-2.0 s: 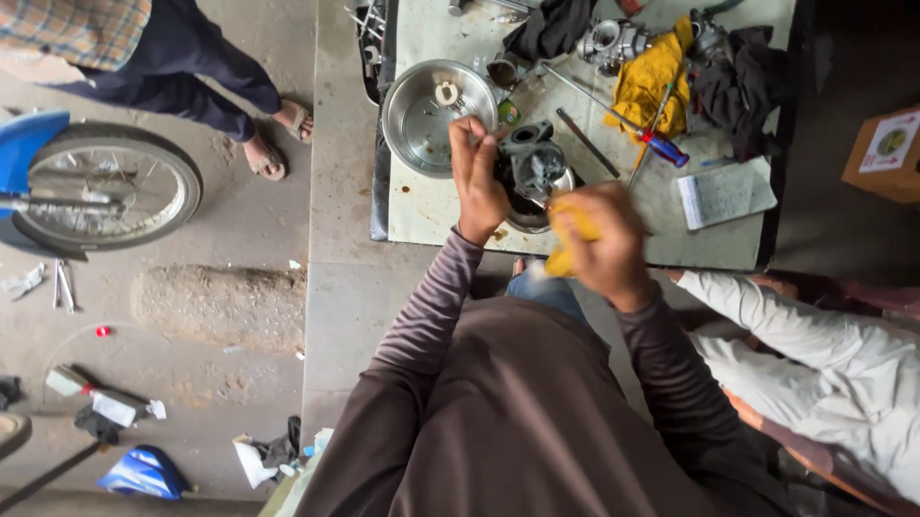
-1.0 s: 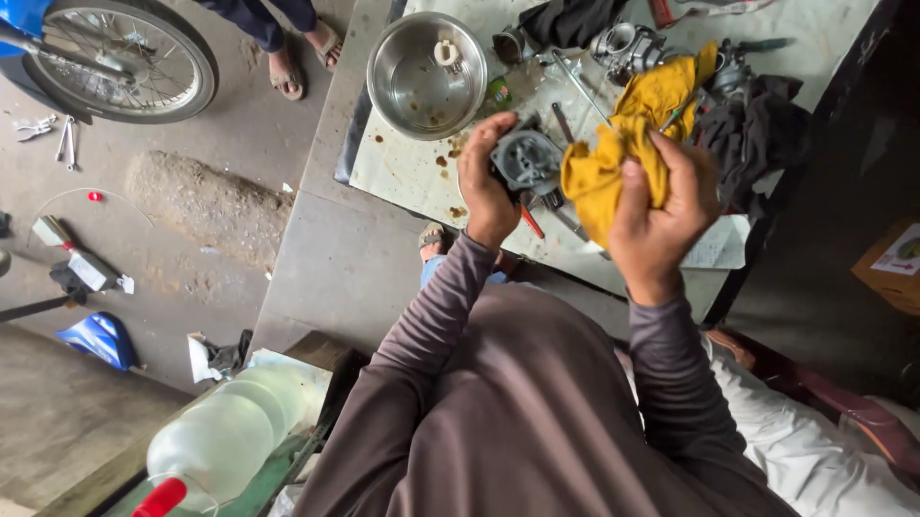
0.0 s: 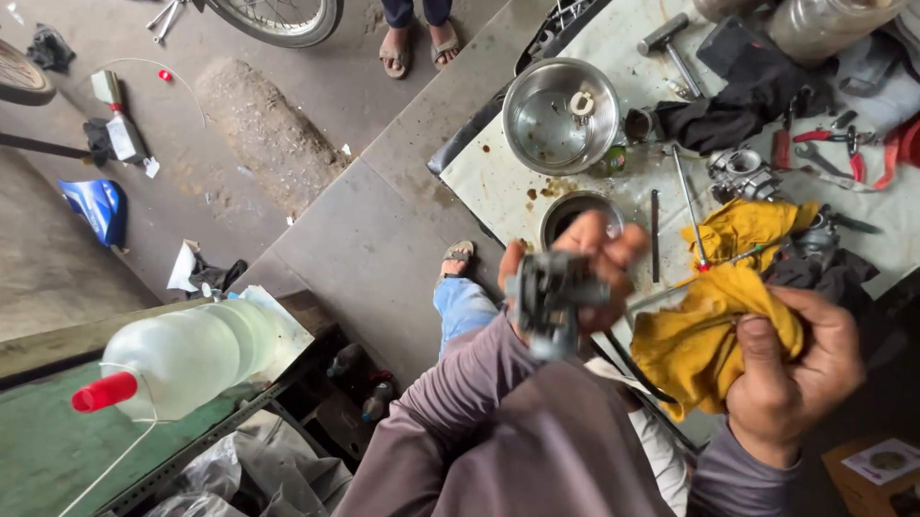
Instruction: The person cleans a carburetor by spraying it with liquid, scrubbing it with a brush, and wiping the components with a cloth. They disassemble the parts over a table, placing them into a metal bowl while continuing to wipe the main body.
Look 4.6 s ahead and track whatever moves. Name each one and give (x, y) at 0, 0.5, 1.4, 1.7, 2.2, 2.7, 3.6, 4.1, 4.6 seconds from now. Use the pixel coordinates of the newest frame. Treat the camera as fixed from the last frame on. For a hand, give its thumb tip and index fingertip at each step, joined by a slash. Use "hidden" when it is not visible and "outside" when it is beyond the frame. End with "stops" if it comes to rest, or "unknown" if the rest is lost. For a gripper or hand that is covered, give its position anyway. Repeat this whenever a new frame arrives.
grey carburetor body with hose: (553, 299) (552, 214) (572, 192) (602, 185) (571, 216) (565, 167) (567, 155) stops
yellow cloth: (707, 337) (541, 270) (556, 228) (611, 221) (590, 191) (613, 214) (563, 227) (584, 255) (419, 92)
left hand: (503, 251)/(587, 252) (551, 181)/(585, 199) (565, 170)/(592, 191) (587, 198)/(621, 163) (568, 179)/(589, 191) (554, 131)/(575, 147) (560, 147)/(573, 132) (533, 120)/(580, 139) (460, 156)/(491, 142)
right hand: (748, 314)/(769, 302) (560, 248)/(581, 233) (606, 207)/(604, 198) (640, 197)/(634, 185) (578, 211)/(595, 198) (654, 213)/(675, 207) (582, 192)/(585, 188) (590, 229)/(610, 186) (439, 97)/outside

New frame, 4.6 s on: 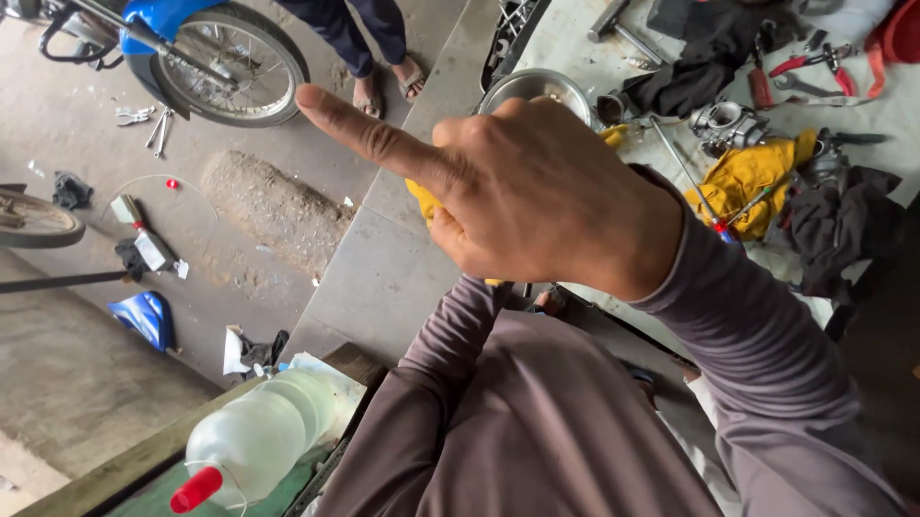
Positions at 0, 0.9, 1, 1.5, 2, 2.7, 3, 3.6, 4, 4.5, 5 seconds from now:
grey carburetor body with hose: (566, 168) (573, 160) (572, 159) (572, 165) (586, 186) (568, 178) (559, 175) (573, 182) (570, 161) (564, 152) (579, 174)
yellow cloth: (427, 198) (590, 208) (585, 205) (644, 212) (630, 183) (659, 219) (578, 201) (558, 252) (638, 222) (642, 245) (592, 210)
left hand: (466, 203)/(491, 182) (559, 168)/(583, 135) (559, 166)/(583, 131) (538, 160)/(576, 135) (574, 190)/(593, 154) (534, 152)/(577, 149) (538, 144)/(569, 151) (558, 163)/(575, 154) (540, 114)/(562, 128) (531, 118)/(582, 118) (566, 132)/(589, 139)
right hand: (444, 188)/(331, 94) (604, 192)/(610, 156) (599, 189)/(605, 159) (661, 199)/(664, 184) (633, 165)/(647, 165) (667, 199)/(692, 151) (573, 202)/(588, 161) (594, 198)/(583, 193) (681, 199)/(705, 192) (683, 256)/(724, 246) (615, 188)/(627, 179)

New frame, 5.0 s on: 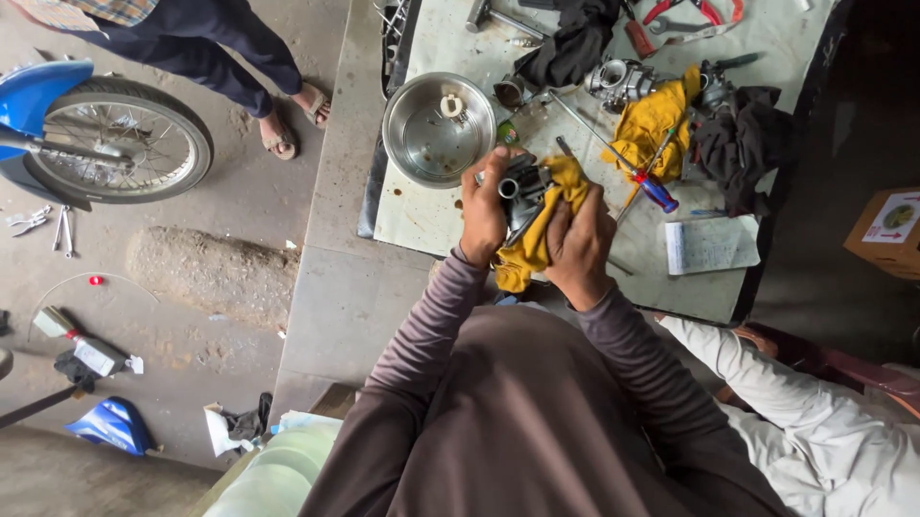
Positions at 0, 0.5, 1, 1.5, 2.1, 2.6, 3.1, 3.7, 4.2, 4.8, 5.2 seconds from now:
grey carburetor body with hose: (520, 188) (529, 187) (538, 191) (546, 190) (547, 180) (543, 185) (541, 186) (566, 170) (562, 165) hidden hidden
yellow cloth: (542, 223) (551, 219) (559, 233) (637, 224) (671, 225) (570, 185) (565, 204) (628, 210) (558, 226) (582, 197) (599, 222)
left hand: (498, 150)/(521, 149) (510, 153)/(529, 159) (510, 158)/(538, 159) (513, 151)/(558, 150) (506, 146)/(552, 144) (526, 166)/(538, 155) (540, 177)/(538, 158) (524, 152)/(547, 132) (533, 150)/(552, 143) (546, 169)/(593, 161) (608, 226)/(603, 166)
right hand: (559, 197)/(568, 184) (555, 205)/(574, 176) (598, 173)/(565, 181) (703, 192)/(681, 189) (748, 216)/(722, 204) (557, 211)/(572, 175) (557, 221)/(567, 200) (660, 207)/(652, 198) (552, 224)/(555, 210) (581, 234)/(585, 206) (631, 192)/(610, 175)

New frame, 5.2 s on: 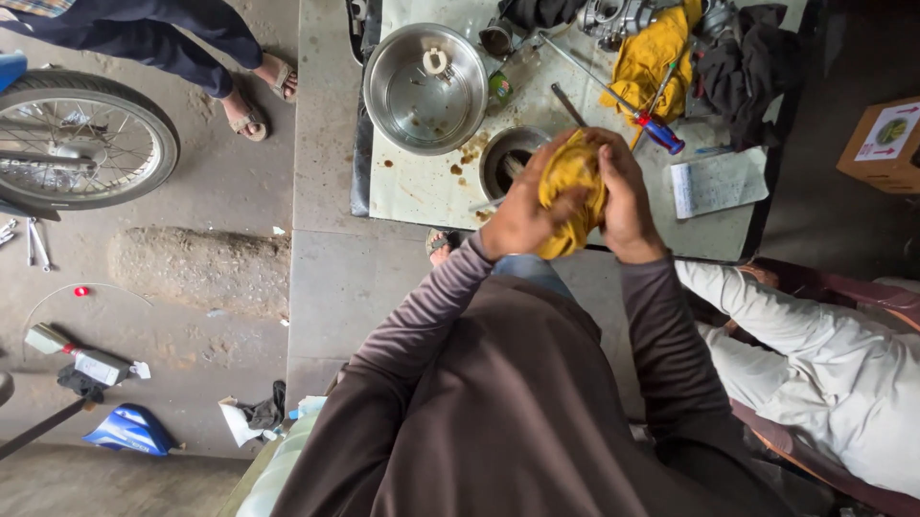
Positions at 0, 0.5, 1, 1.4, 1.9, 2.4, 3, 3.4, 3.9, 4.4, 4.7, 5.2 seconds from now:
grey carburetor body with hose: hidden hidden (566, 157) (569, 176) (572, 145) (569, 150) (572, 143) (573, 138) (570, 162) (594, 138) (603, 135) (624, 131)
yellow cloth: (571, 190) (592, 194) (536, 174) (518, 168) (507, 170) (544, 162) (559, 160) (548, 153) (535, 165) (504, 163) (521, 161) (524, 223)
left hand: (580, 193)/(570, 129) (580, 224)/(600, 143) (560, 172)/(537, 143) (538, 156)/(530, 138) (571, 152)/(545, 145) (551, 149)/(540, 137) (569, 184)/(555, 158) (520, 134)/(522, 140) (481, 132)/(505, 135) (445, 142)/(476, 112) (468, 152)/(473, 115) (500, 198)/(487, 187)
right hand: (599, 154)/(579, 138) (621, 148)/(609, 147) (590, 139)/(568, 142) (559, 182)/(570, 149) (582, 114)/(577, 126) (590, 128)/(576, 127) (555, 91)/(553, 109) (586, 118)/(577, 118) (554, 165)/(556, 144) (622, 78)/(591, 93) (641, 73)/(579, 100) (684, 68)/(606, 94)

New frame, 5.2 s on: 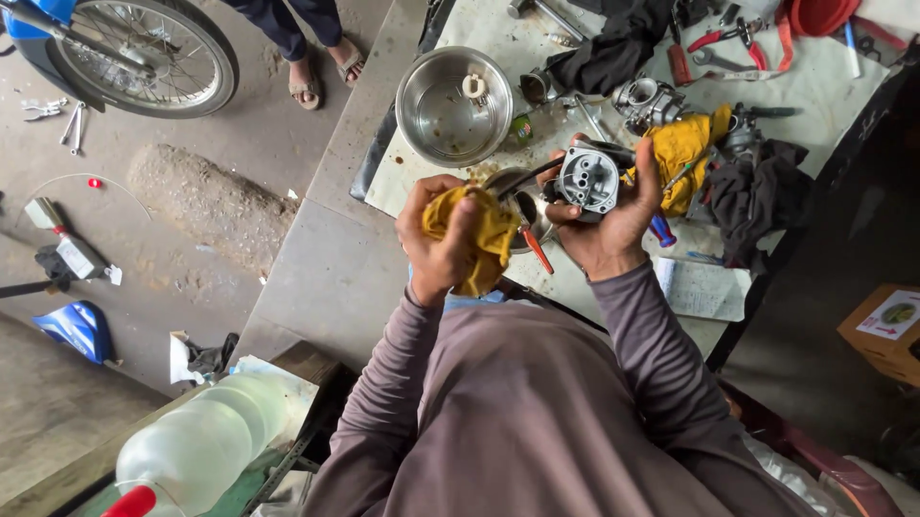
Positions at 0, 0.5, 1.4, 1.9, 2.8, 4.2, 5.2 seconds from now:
grey carburetor body with hose: (589, 181) (594, 182) (575, 198) (549, 213) (575, 208) (588, 204) (574, 196)
yellow cloth: (474, 233) (259, 256) (500, 241) (504, 241) (395, 214) (539, 221) (543, 255)
left hand: (458, 201)/(452, 190) (225, 236)/(205, 202) (512, 223)/(509, 208) (512, 190)/(501, 204) (336, 150)/(371, 172) (548, 177)/(538, 178) (543, 159)/(557, 181)
right hand: (655, 142)/(582, 142) (649, 141)/(572, 150) (624, 144)/(550, 167) (539, 228)/(538, 188) (643, 172)/(549, 176) (645, 165)/(579, 167) (595, 200)/(599, 153)

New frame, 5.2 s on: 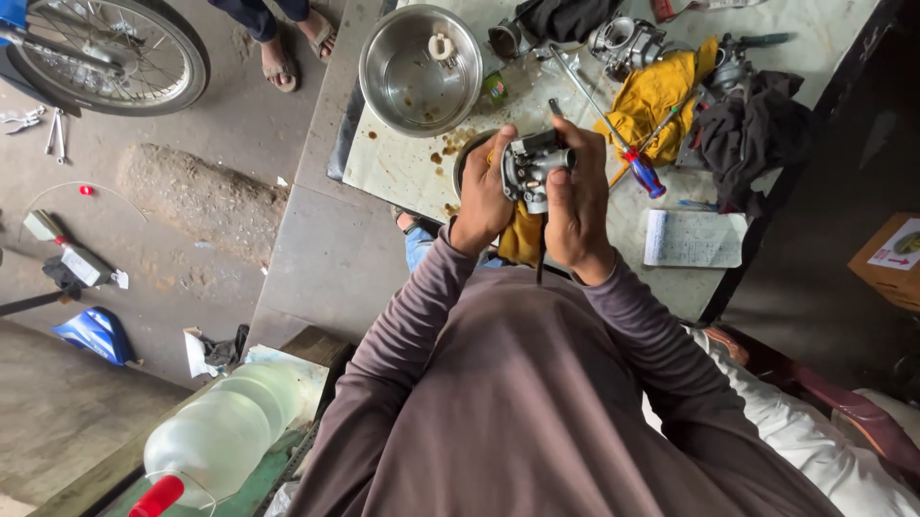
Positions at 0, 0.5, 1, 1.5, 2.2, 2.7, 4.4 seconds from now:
grey carburetor body with hose: (536, 169) (544, 162) (537, 165) (521, 147) (509, 149) (519, 159) (496, 179)
yellow cloth: (519, 230) (512, 218) (511, 221) (543, 220) (542, 159) (554, 133) (612, 209)
left hand: (508, 130)/(527, 151) (516, 141)/(520, 113) (563, 223)/(539, 126) (550, 186)/(514, 113) (549, 194)/(527, 118) (529, 170)/(533, 112) (498, 223)/(502, 132)
right hand: (556, 173)/(560, 120) (566, 167)/(563, 121) (566, 173)/(564, 123) (547, 230)/(536, 204) (559, 172)/(561, 136) (548, 152)/(564, 132) unknown

